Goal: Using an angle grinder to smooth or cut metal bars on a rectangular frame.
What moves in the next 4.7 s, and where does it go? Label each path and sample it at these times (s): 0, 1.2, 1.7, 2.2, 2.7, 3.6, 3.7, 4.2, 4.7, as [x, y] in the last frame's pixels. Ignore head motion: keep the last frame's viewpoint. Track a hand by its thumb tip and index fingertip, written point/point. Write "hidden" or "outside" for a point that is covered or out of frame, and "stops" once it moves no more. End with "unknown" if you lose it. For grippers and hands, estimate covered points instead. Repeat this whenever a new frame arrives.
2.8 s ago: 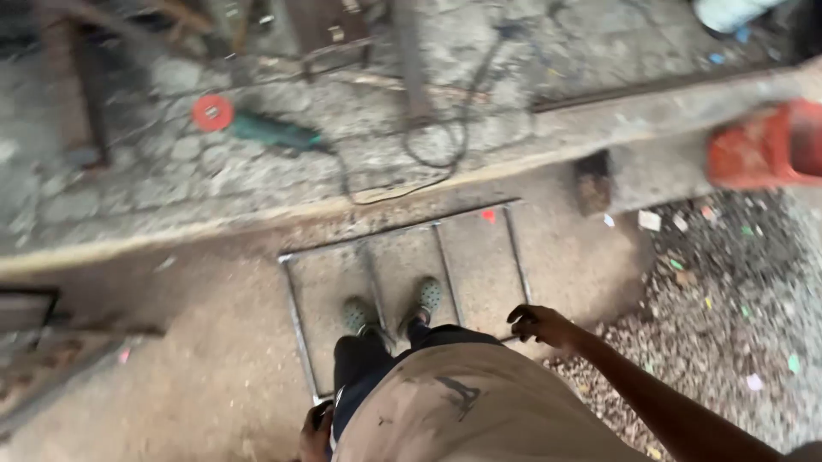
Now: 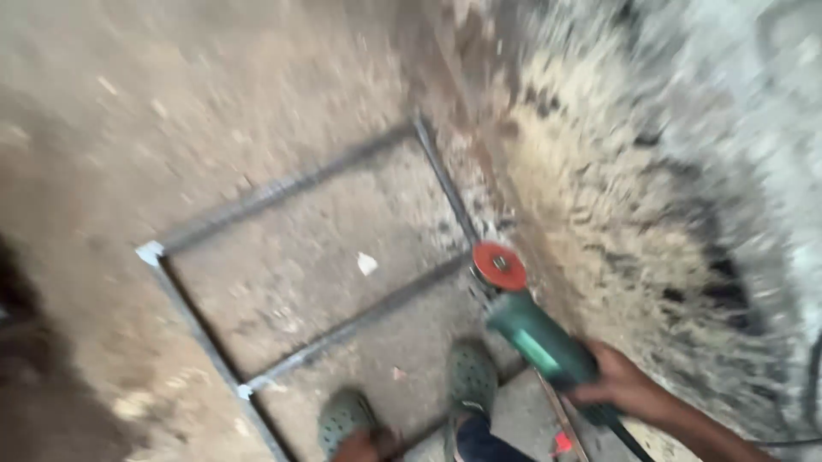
green angle grinder with red disc: [539, 338] [521, 338] [566, 294] [548, 301] [537, 299] [533, 304] [538, 302] [528, 307] [528, 308]
left hand: [401, 427]/[398, 433] [541, 378]/[546, 342] [598, 351]/[593, 332] [576, 367]/[552, 314] [552, 366]/[543, 323] [544, 377]/[546, 366] [524, 380]/[523, 371] [372, 270]/[359, 255] [375, 269]/[355, 252]
right hand: [575, 403]/[567, 351] [547, 319]/[516, 311] [586, 272]/[577, 272] [573, 286]/[564, 279] [562, 278]/[548, 265] [549, 281]/[540, 274] [547, 282]/[541, 273] [529, 293]/[532, 283] [527, 292]/[532, 284]

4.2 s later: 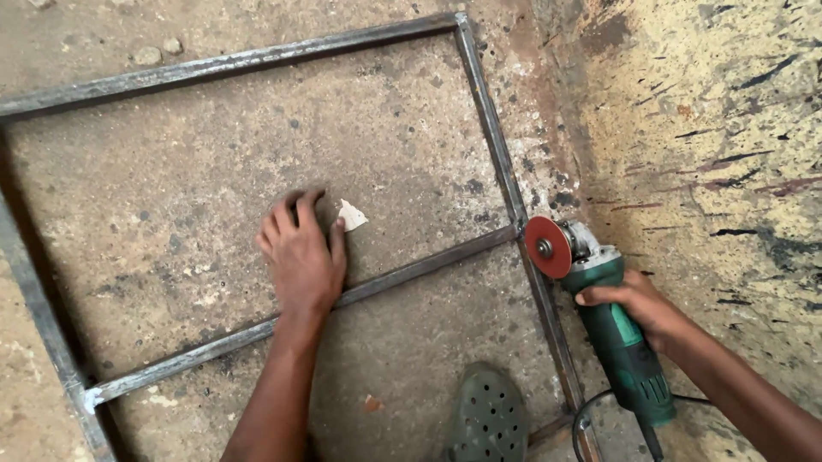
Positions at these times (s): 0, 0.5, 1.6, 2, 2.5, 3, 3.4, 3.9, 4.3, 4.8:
green angle grinder with red disc: [606, 314] [606, 317] [614, 319] [608, 323] [604, 319] [605, 312] [607, 312] [607, 314] [609, 311] [631, 287]
right hand: [584, 302]/[583, 290] [579, 301]/[582, 292] [592, 304]/[590, 298] [581, 309]/[583, 296] [574, 304]/[579, 293] [580, 291]/[574, 288] [579, 293]/[578, 282] [580, 290]/[577, 286] [584, 289]/[575, 287] [599, 266]/[600, 257]

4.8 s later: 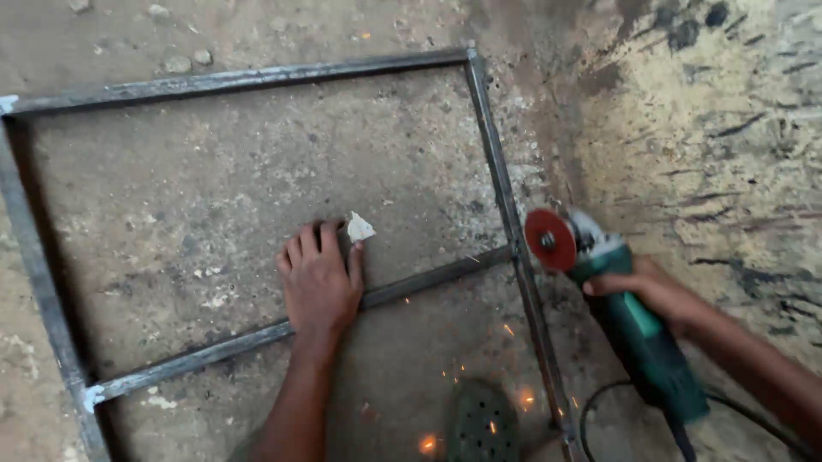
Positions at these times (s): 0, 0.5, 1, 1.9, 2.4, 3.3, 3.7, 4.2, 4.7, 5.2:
green angle grinder with red disc: [620, 308] [613, 289] [604, 293] [604, 289] [604, 299] [607, 311] [608, 316] [610, 309] [601, 301] [598, 299]
right hand: [591, 287]/[592, 278] [577, 266]/[580, 269] [575, 273]/[577, 277] [569, 271]/[569, 267] [575, 280]/[582, 282] [577, 289]/[579, 293] [581, 296]/[578, 299] [586, 291]/[587, 295] [571, 280]/[575, 284] [572, 278]/[572, 280]

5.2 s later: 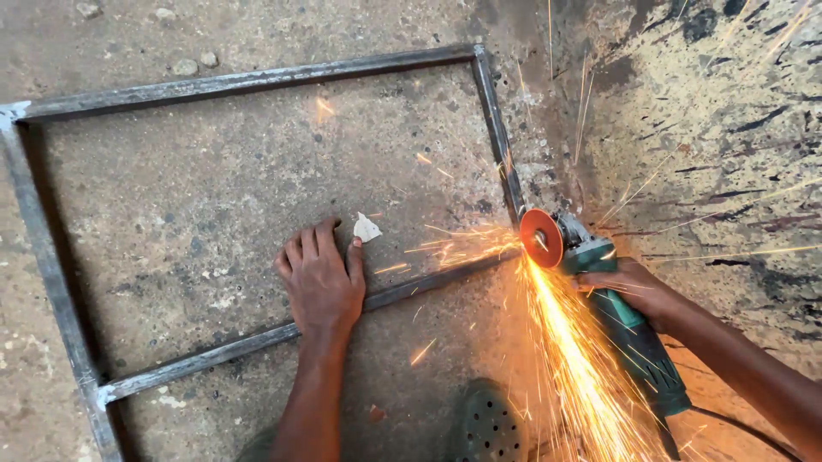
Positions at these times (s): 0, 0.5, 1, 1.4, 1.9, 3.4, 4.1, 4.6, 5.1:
green angle grinder with red disc: [609, 305] [611, 311] [611, 312] [612, 313] [612, 313] [614, 313] [611, 306] [608, 306] [625, 318]
right hand: [581, 284]/[581, 285] [580, 292]/[582, 289] [584, 290]/[583, 289] [584, 292]/[583, 294] [586, 293]/[585, 294] [585, 294]/[588, 294] [582, 288]/[582, 289] [580, 288]/[584, 296] [598, 297]/[601, 293]

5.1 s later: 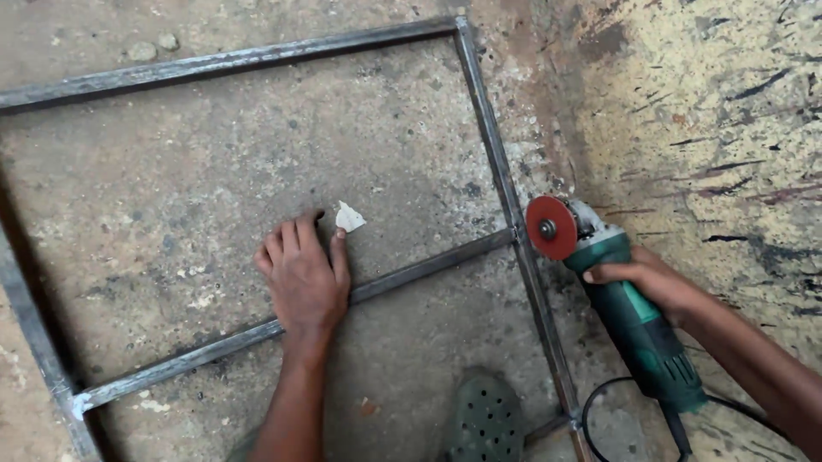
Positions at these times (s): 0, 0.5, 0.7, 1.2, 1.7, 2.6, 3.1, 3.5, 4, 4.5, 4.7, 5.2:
green angle grinder with red disc: [619, 299] [608, 304] [605, 306] [600, 293] [647, 347] outside outside outside outside outside outside outside
left hand: [341, 233]/[314, 213] [341, 232]/[314, 212] [341, 231]/[314, 211] [342, 232]/[315, 212] [345, 235]/[320, 212] [533, 295]/[533, 270] [454, 323]/[467, 311] [486, 311]/[486, 300] [526, 305]/[550, 271] [489, 267]/[499, 248] [492, 259]/[491, 243] [497, 244]/[483, 232]
right hand: [592, 278]/[595, 274] [581, 287]/[580, 285] [576, 289]/[577, 288] [575, 276]/[576, 272] [619, 324]/[621, 322] outside/[646, 456] outside/[634, 458] outside/[635, 458] outside/[638, 454] outside/[633, 456] outside/[630, 452] outside/[648, 458]

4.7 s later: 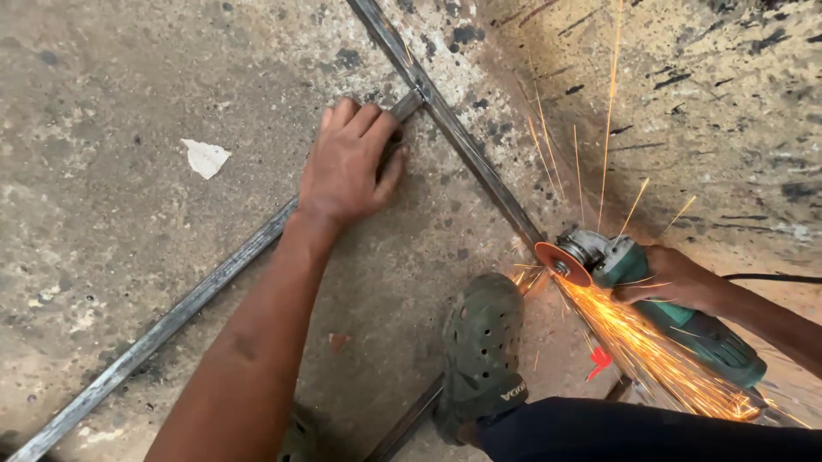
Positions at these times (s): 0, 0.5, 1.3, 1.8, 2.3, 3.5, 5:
green angle grinder with red disc: [651, 302] [662, 293] [658, 303] [661, 307] [668, 313] [656, 308] [662, 312]
left hand: [399, 150]/[392, 130] [396, 130]/[378, 122] [381, 114]/[371, 114] [379, 110]/[370, 111] [373, 109]/[365, 110] [373, 112]/[364, 117] [368, 109]/[359, 116]
right hand: [615, 297]/[613, 282] [624, 293]/[630, 281] [618, 303]/[622, 283] [626, 307]/[629, 288] [629, 310]/[634, 295] [622, 304]/[627, 288] [623, 309]/[633, 294]

